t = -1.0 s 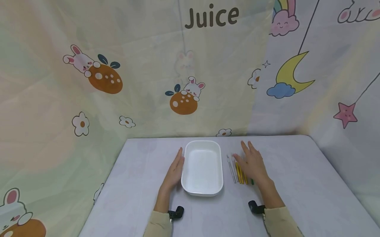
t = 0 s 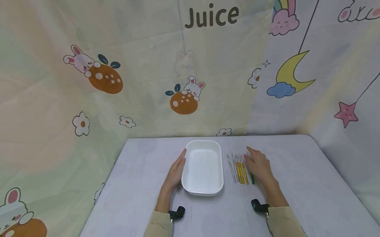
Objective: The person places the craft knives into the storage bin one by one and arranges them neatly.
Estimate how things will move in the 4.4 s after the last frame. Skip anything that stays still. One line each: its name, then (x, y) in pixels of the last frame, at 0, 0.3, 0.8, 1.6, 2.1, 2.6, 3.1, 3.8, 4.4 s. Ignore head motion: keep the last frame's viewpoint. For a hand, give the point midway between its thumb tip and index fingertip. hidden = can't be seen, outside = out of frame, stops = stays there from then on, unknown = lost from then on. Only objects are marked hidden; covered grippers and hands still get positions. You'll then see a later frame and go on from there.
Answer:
green craft knife: (252, 176) (252, 176) (250, 172) (250, 174) (251, 174) (250, 173) (247, 170) (232, 162) (218, 161)
right hand: (248, 151) (248, 156) (249, 158) (249, 162) (250, 162) (251, 162) (245, 155) (230, 145) (216, 146)

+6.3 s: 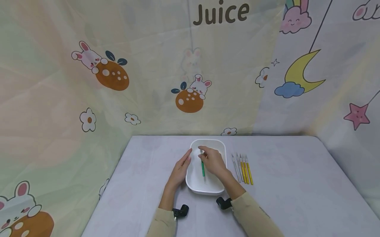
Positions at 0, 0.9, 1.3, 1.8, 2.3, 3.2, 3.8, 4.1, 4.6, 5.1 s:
green craft knife: (203, 166) (201, 170) (200, 172) stops
right hand: (200, 152) (199, 158) (198, 162) (198, 165) (198, 165) (199, 163) (198, 158) (200, 155) (211, 149) (221, 147)

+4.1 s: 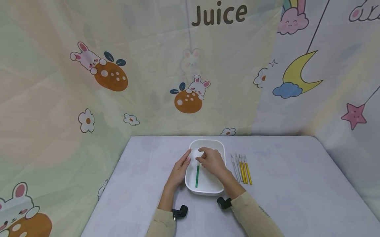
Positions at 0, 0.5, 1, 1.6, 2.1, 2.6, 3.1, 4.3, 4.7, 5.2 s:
right hand: (199, 155) (209, 149) (220, 147) (235, 145) (245, 148) (247, 151) (248, 155) (248, 157) (247, 160) (248, 161)

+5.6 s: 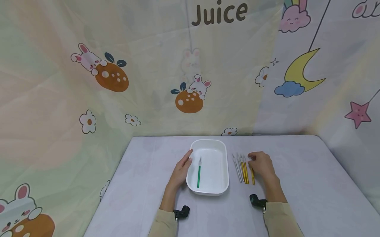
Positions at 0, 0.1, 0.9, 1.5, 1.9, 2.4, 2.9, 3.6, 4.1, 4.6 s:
yellow craft knife: (253, 173) (253, 173) (240, 161) (230, 158) (226, 159) (217, 164) (211, 166) (206, 170) (205, 173) (206, 177)
right hand: (251, 160) (251, 160) (242, 145) (232, 143) (228, 143) (217, 148) (209, 150) (204, 155) (202, 161) (202, 164)

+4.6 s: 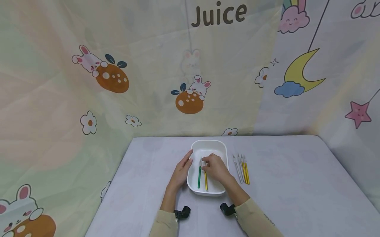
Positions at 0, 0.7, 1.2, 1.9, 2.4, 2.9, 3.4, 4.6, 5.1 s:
right hand: (203, 165) (203, 167) (203, 168) (202, 168) (200, 167) (200, 165) (204, 154) (238, 145) (242, 146)

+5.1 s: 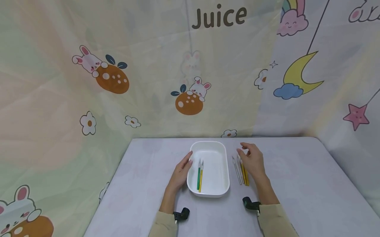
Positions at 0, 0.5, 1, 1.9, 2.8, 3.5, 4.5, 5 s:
yellow craft knife: (246, 174) (246, 174) (246, 174) (246, 173) (247, 174) (248, 174) (246, 168) (242, 167)
right hand: (241, 147) (243, 151) (244, 154) (244, 158) (246, 161) (248, 161) (245, 152) (242, 150)

